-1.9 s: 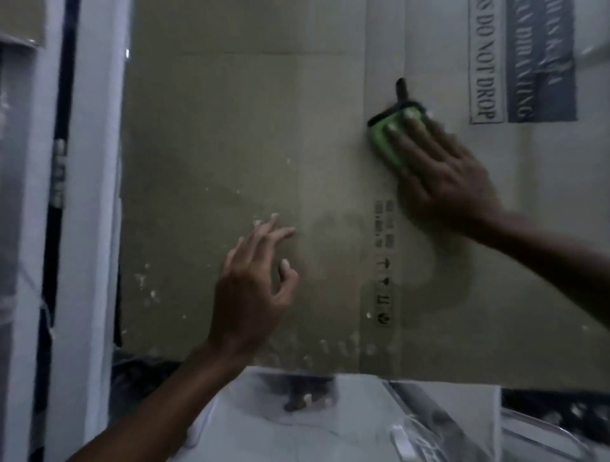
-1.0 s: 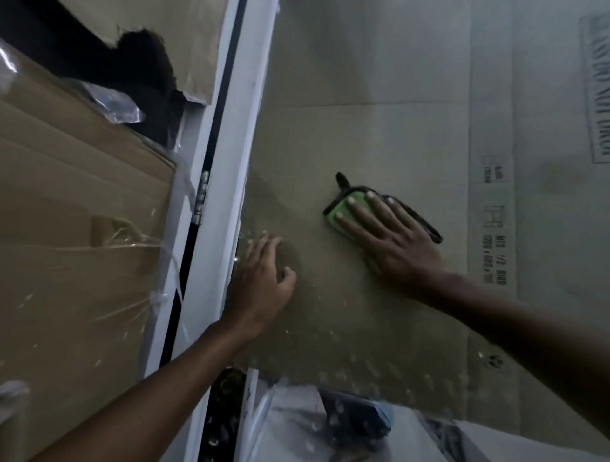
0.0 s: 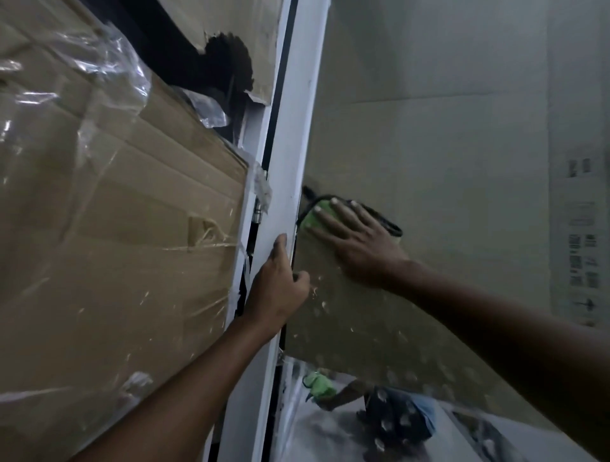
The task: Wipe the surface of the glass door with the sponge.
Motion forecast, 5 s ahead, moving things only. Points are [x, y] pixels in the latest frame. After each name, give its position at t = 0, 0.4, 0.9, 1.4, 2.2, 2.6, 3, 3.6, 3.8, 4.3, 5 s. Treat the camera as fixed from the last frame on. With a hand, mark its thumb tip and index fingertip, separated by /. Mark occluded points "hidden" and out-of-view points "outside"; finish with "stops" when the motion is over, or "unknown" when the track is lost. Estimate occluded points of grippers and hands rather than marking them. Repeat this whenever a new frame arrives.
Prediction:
green cleaning sponge cloth with black trim: [334, 219] [322, 229] [323, 274] [322, 310] [490, 223] [470, 276] [506, 302] outside outside outside outside
left hand: [299, 270]/[283, 232] [294, 271]/[283, 232] [291, 269]/[285, 234] [291, 287]/[290, 246] [376, 295]/[384, 252] [402, 275]/[385, 241] [466, 273]/[429, 239] [517, 271]/[475, 245] outside/[582, 262] outside/[589, 277] outside/[586, 272]
right hand: [338, 250]/[311, 224] [313, 260]/[298, 230] [321, 308]/[296, 283] [331, 332]/[294, 311] [494, 255]/[476, 217] [488, 306]/[459, 274] [511, 348]/[493, 304] outside/[597, 254] outside outside outside

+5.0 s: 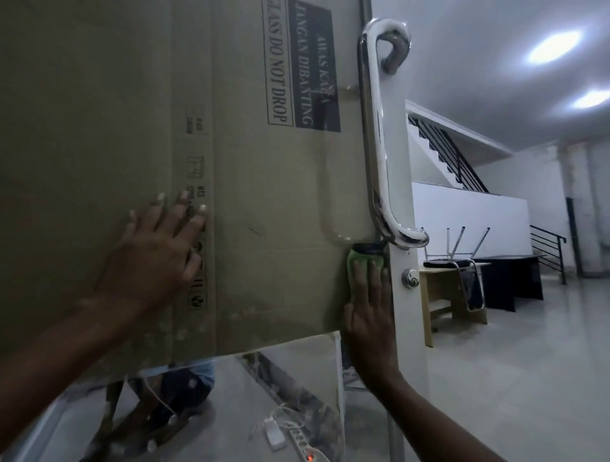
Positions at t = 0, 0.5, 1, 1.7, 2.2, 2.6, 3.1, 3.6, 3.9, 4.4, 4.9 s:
green cleaning sponge cloth with black trim: [367, 271] [292, 282] [255, 282] [191, 281] [110, 287] [7, 391] outside outside outside outside outside
left hand: [195, 254]/[195, 219] [179, 258]/[197, 218] [88, 278]/[116, 228] [11, 293]/[46, 234] outside outside outside outside outside outside outside
right hand: [354, 302]/[359, 262] [285, 307]/[281, 271] [245, 313]/[241, 273] [198, 306]/[184, 271] [132, 318]/[91, 283] [60, 404]/outside outside outside outside outside outside

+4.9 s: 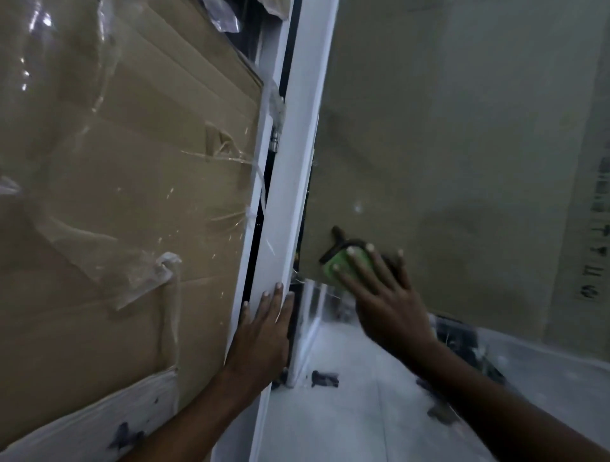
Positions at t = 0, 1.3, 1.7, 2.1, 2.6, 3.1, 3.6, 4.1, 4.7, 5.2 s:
green cleaning sponge cloth with black trim: [351, 266] [484, 353] outside outside outside outside outside outside [602, 405] outside
left hand: [270, 354]/[280, 312] [409, 329]/[419, 283] [497, 323]/[495, 274] [545, 332]/[526, 284] outside outside outside [595, 357]/outside [529, 355]/[534, 307] [537, 363]/[534, 310]
right hand: [369, 295]/[341, 262] [492, 396]/[481, 344] outside outside outside outside outside outside outside/[590, 397] outside

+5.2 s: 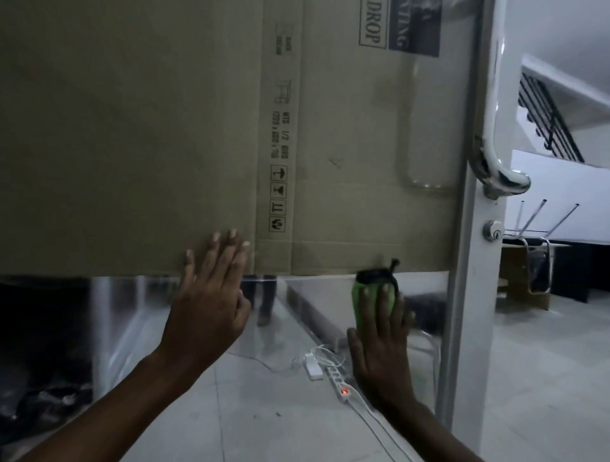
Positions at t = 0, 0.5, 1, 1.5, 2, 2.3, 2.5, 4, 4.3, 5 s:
green cleaning sponge cloth with black trim: [376, 299] [434, 293] [428, 384] [284, 376] [301, 402] [293, 258] [205, 368] [166, 327] [172, 330] [148, 360]
left hand: [238, 292]/[240, 248] [241, 293]/[239, 247] [282, 374]/[283, 327] [249, 380]/[250, 329] [239, 392]/[239, 337] [176, 403]/[181, 345] [141, 412]/[147, 353] [191, 345]/[174, 313] [205, 319]/[151, 302] [134, 360]/[104, 324]
right hand: [356, 328]/[369, 289] [419, 317]/[432, 286] [402, 403]/[429, 374] [295, 403]/[272, 379] [273, 449]/[282, 396] [270, 286]/[284, 245] [220, 404]/[190, 377] [187, 362]/[162, 326] [203, 286]/[181, 266] [196, 319]/[184, 292]

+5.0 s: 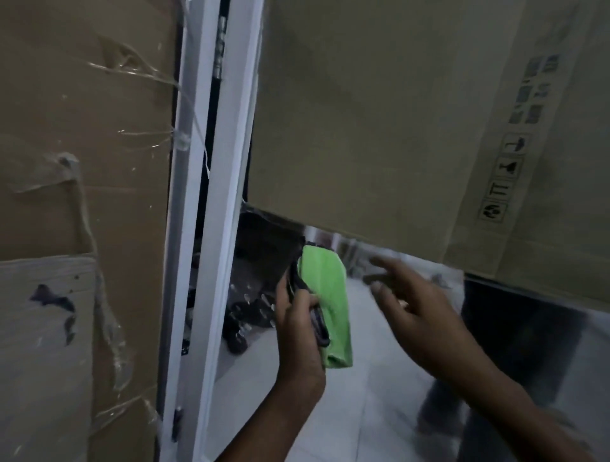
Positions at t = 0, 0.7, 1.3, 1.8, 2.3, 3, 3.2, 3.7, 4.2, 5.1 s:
green cleaning sponge cloth with black trim: [324, 303] [484, 243] [352, 283] [373, 203] [380, 246] [280, 283] [255, 348] [236, 299] [249, 254] [260, 283]
left hand: [315, 298]/[303, 261] [460, 238]/[467, 221] [317, 293]/[321, 264] [289, 300]/[294, 275] [317, 322]/[328, 291] [296, 270]/[272, 250] [252, 330]/[231, 329] [244, 291]/[228, 275] [259, 238]/[239, 226] [268, 281]/[254, 259]
right hand: [370, 285]/[365, 256] [455, 285]/[501, 232] [349, 324]/[329, 279] [367, 234]/[363, 190] [374, 277]/[374, 232] [343, 253]/[337, 217] [337, 273]/[329, 234] stops

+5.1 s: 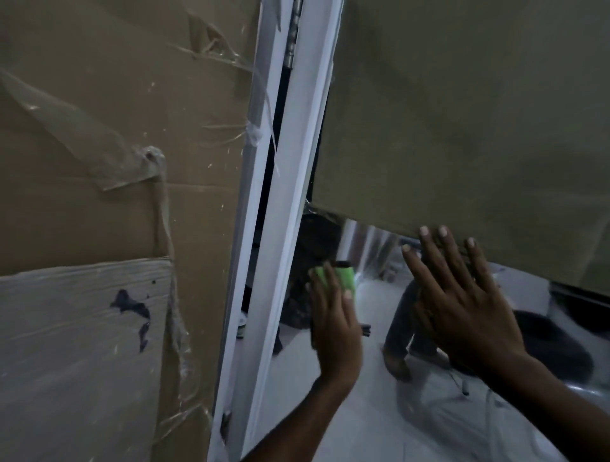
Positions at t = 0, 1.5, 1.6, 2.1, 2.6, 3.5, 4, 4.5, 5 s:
green cleaning sponge cloth with black trim: [333, 293] [442, 297] [389, 355] outside outside outside outside outside outside
left hand: [343, 293]/[324, 266] [335, 341]/[344, 309] [334, 347]/[343, 315] [412, 346]/[432, 313] [427, 340]/[443, 296] [591, 362]/outside [603, 366]/outside [600, 372]/outside [596, 373]/outside
right hand: [422, 289]/[419, 241] [435, 327]/[441, 282] [404, 396]/[387, 354] outside outside outside outside outside outside

